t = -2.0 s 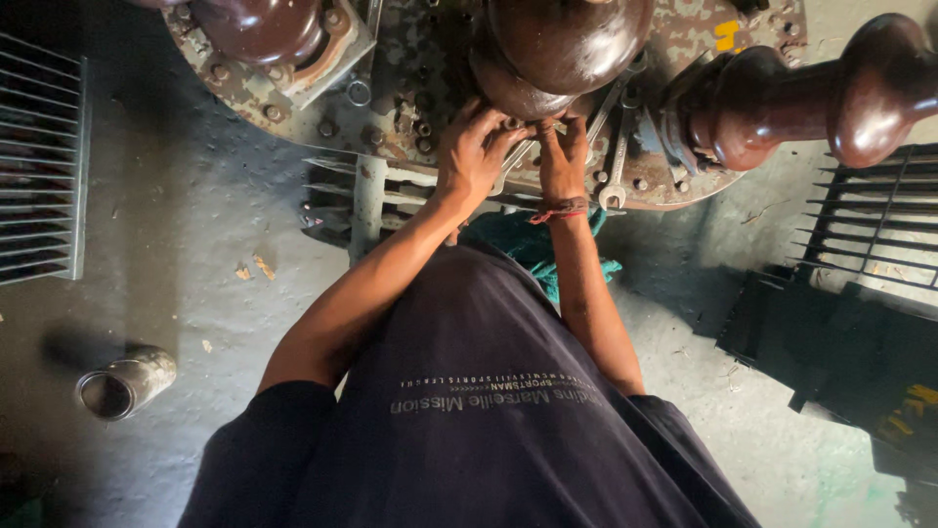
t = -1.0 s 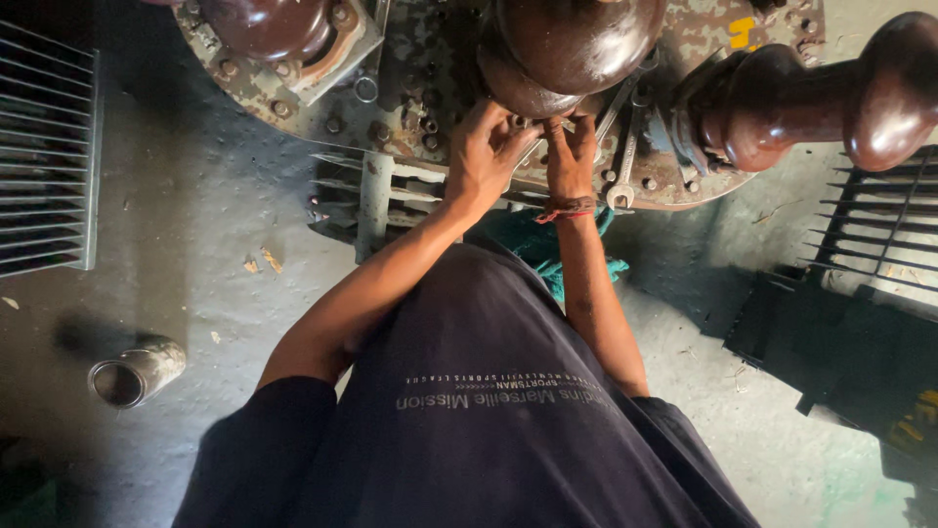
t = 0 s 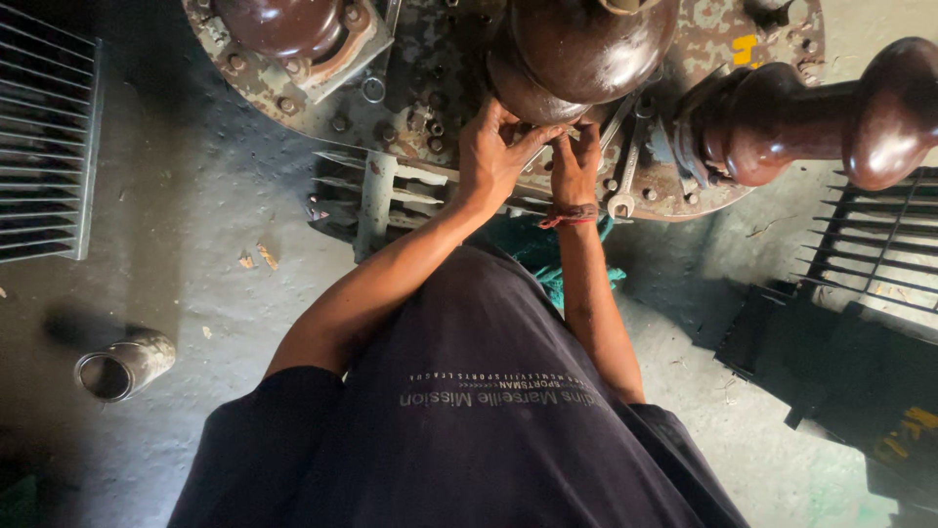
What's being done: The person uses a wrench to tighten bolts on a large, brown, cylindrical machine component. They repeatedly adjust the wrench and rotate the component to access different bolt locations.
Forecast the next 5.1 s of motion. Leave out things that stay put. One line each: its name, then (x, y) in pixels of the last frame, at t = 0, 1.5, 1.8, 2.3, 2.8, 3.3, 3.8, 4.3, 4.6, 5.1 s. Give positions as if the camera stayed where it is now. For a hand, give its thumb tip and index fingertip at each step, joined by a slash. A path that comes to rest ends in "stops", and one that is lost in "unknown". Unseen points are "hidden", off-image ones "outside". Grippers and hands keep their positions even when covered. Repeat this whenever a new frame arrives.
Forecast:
brown porcelain bushing with brass terminal: (577, 51) (594, 60) (607, 63) (624, 68) (605, 72) (569, 68) (568, 44) (577, 38) (558, 41) (458, 80)
left hand: (551, 125)/(525, 107) (508, 134)/(500, 106) (459, 187)/(449, 162) (484, 170)/(473, 143) (466, 157)/(481, 130) (474, 54)/(460, 31) (476, 33)/(453, 17) (481, 27)/(468, 3) (471, 30)/(456, 19) (466, 43)/(473, 32)
right hand: (559, 120)/(567, 111) (569, 119)/(579, 108) (575, 123)/(583, 113) (583, 126)/(592, 116) (574, 126)/(585, 114) (565, 112)/(603, 81) (563, 99)/(601, 69) (571, 89)/(613, 57) (561, 104)/(598, 73) (511, 150)/(548, 120)

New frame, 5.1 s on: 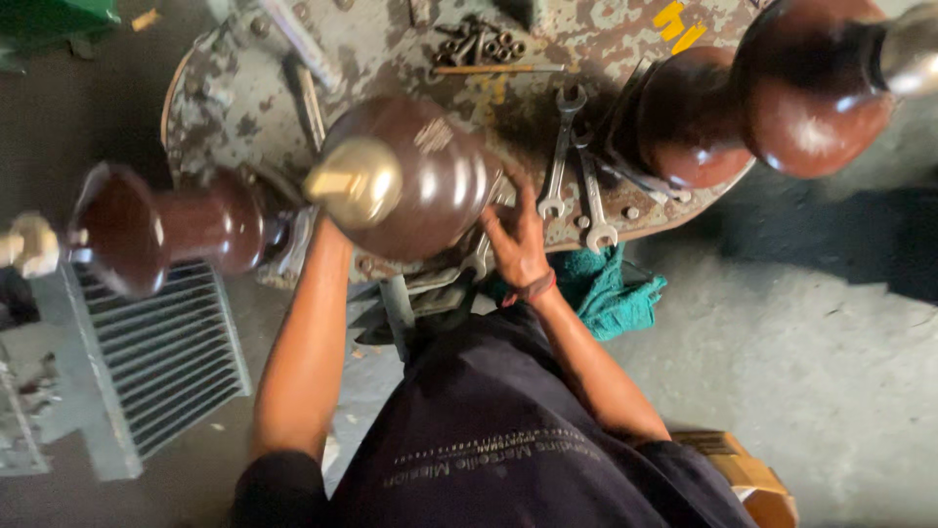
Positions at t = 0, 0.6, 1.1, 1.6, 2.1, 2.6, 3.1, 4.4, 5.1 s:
brown porcelain bushing with brass terminal: (410, 179) (383, 322) (399, 334) (407, 329) (401, 339) (445, 269) (578, 75) (642, 36) (630, 27)
metal flange clamping ring: (501, 191) (450, 226) (459, 228) (464, 229) (463, 233) (484, 200) (502, 173) (544, 147) (534, 141)
left hand: (403, 146)/(408, 131) (410, 220)/(415, 205) (416, 213)/(425, 183) (426, 216)/(432, 172) (421, 226)/(424, 184) (387, 227)/(393, 205) (420, 167)/(410, 152) (472, 227)/(462, 205) (485, 162)/(480, 148)
right hand: (483, 213)/(510, 168) (468, 308)/(494, 256) (481, 313)/(505, 263) (488, 318)/(512, 267) (484, 319)/(511, 261) (515, 270)/(521, 239) (569, 169)/(567, 164) (608, 145)/(604, 155) (607, 138)/(607, 144)

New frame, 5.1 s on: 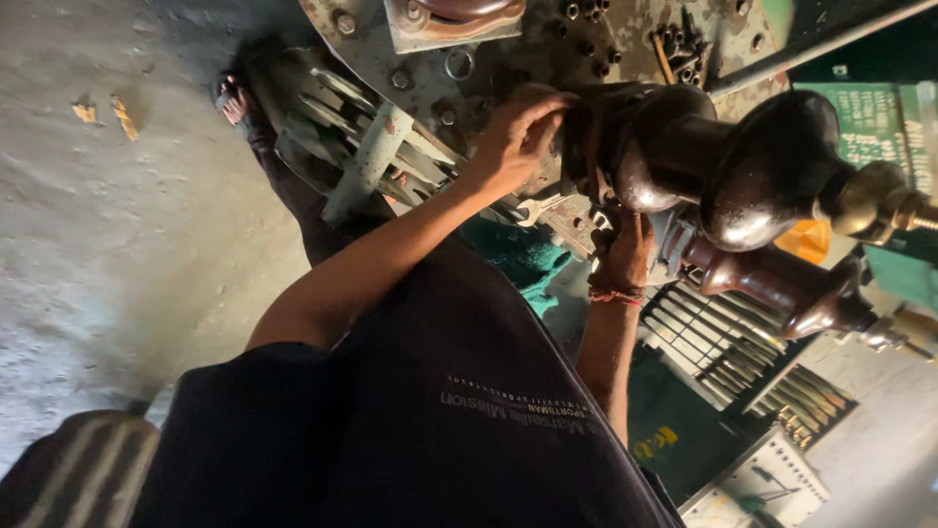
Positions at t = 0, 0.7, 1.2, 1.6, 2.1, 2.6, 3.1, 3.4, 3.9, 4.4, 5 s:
brown porcelain bushing with brass terminal: (740, 164) (741, 172) (742, 175) (730, 180) (725, 184) (601, 149) (553, 111) (615, 146) (710, 179) (722, 200) (718, 204)
metal flange clamping ring: (596, 147) (599, 153) (597, 153) (596, 155) (592, 156) hidden hidden hidden (592, 152) (597, 166) (596, 165)
left hand: (554, 119)/(563, 104) (592, 120)/(598, 77) (590, 116)/(602, 86) (590, 128)/(588, 95) (574, 133)/(593, 95) (503, 89)/(517, 81) (470, 96)/(485, 72) (519, 118)/(537, 88) (572, 115)/(577, 88) (579, 131)/(594, 99) (590, 115)/(611, 101)
right hand: (636, 197)/(620, 196) (636, 206)/(623, 205) (640, 205)/(620, 201) (635, 207)/(620, 202) (645, 206)/(624, 201) (552, 203)/(555, 186) (528, 190)/(538, 169) (554, 203)/(556, 186) (633, 203)/(624, 181) (646, 226)/(630, 199) (635, 223)/(618, 200)

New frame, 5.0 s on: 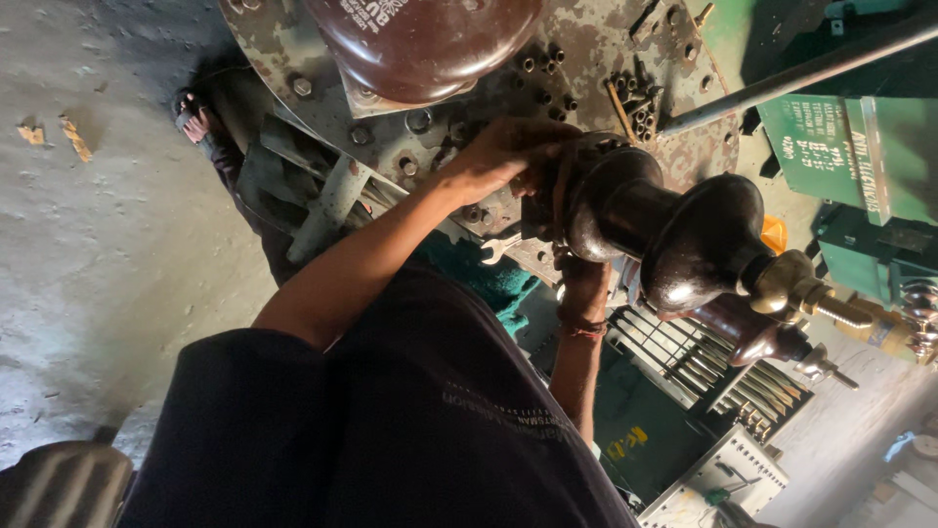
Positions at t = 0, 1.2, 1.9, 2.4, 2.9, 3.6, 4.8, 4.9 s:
brown porcelain bushing with brass terminal: (671, 232) (685, 219) (704, 210) (687, 194) (689, 202) (693, 205) (533, 119) (530, 117)
metal flange clamping ring: (561, 194) (573, 183) (590, 176) (571, 167) (571, 177) (579, 179) hidden hidden
small curved metal clamp piece: hidden (553, 309) (564, 217) (564, 236) (566, 238) hidden (573, 213) (576, 210)
left hand: (554, 153)/(574, 139) (567, 140)/(583, 144) (578, 130)/(597, 128) (574, 112)/(593, 108) (558, 145)/(597, 92) (568, 137)/(590, 101) (485, 74)/(496, 54) (483, 73)/(495, 50)
right hand: (599, 245)/(584, 222) (541, 297)/(554, 284) (588, 236)/(565, 223) (598, 227)/(590, 214) (606, 223)/(590, 201) (618, 215)/(595, 201) (556, 205)/(580, 194) (558, 201)/(583, 191)

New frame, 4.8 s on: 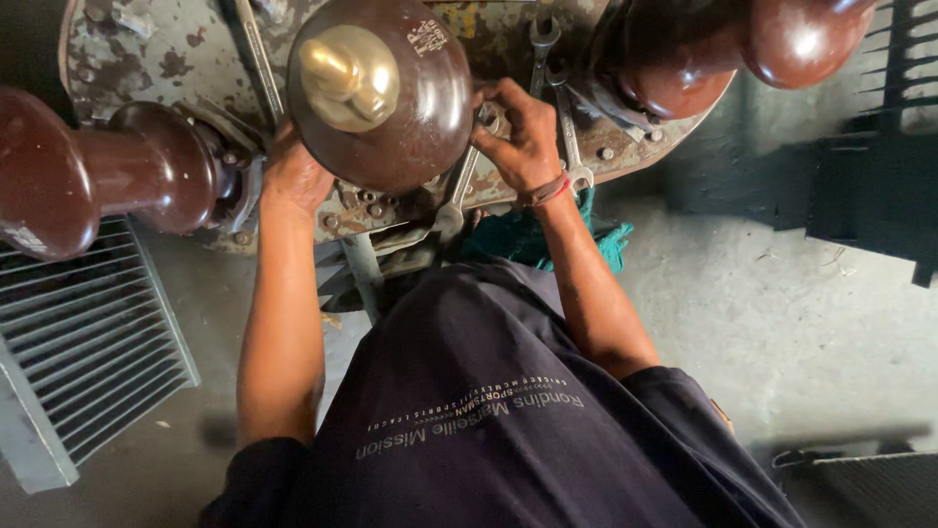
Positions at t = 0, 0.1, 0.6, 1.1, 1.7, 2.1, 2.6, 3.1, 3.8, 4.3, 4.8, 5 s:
brown porcelain bushing with brass terminal: (381, 95) (378, 97) (373, 90) (372, 85) (416, 84) (403, 86) (371, 93) (373, 100) (368, 114) (349, 102) (354, 92) (374, 81)
small curved metal clamp piece: (492, 116) (497, 109) (488, 109) (493, 104) (501, 104) (507, 104) hidden hidden (532, 181) (504, 149) (474, 115) (478, 104)
left hand: (326, 112)/(333, 86) (325, 113)/(329, 84) (323, 115)/(327, 83) (324, 111)/(329, 84) (343, 97)/(351, 78) (337, 103)/(342, 83) (322, 104)/(331, 83) (321, 108)/(330, 81) (311, 111)/(323, 85) (300, 106)/(313, 83) (314, 95)/(321, 74) (332, 91)/(329, 68)
right hand: (467, 130)/(479, 96) (466, 125)/(485, 88) (459, 128)/(475, 79) (463, 120)/(486, 68) (485, 123)/(490, 72) (471, 118)/(490, 76) (474, 134)/(483, 103) (502, 105)/(518, 90) (523, 182)/(541, 172) (493, 170)/(501, 156) (462, 124)/(469, 98) (463, 120)/(474, 89)

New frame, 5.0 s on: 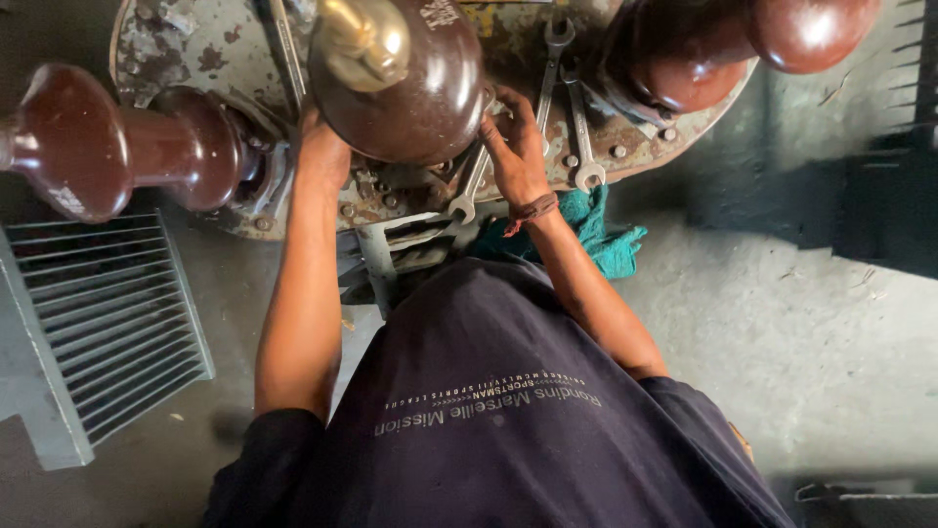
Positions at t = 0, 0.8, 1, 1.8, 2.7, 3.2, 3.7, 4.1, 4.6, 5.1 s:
brown porcelain bushing with brass terminal: (399, 81) (431, 69) (433, 68) (351, 172) (381, 227) (400, 247) (399, 236) (382, 232) (401, 244) (426, 212)
metal flange clamping ring: (469, 120) (450, 160) (452, 159) (436, 104) (441, 132) (450, 143) (450, 133) (448, 135) (449, 143) (457, 112)
left hand: (359, 89)/(358, 69) (365, 83)/(370, 74) (367, 80)/(375, 47) (359, 96)/(370, 92) (384, 120)/(379, 132) (394, 138)/(390, 137) (396, 124)/(388, 132) (390, 121)/(384, 128) (389, 129)/(381, 141) (402, 100)/(402, 78)
right hand: (481, 120)/(494, 92) (492, 108)/(508, 72) (492, 100)/(502, 69) (457, 157)/(468, 131) (467, 186)/(474, 156) (483, 200)/(491, 172) (473, 201)/(490, 162) (465, 212)/(478, 190) (478, 217)/(472, 205) (485, 199)/(472, 178)

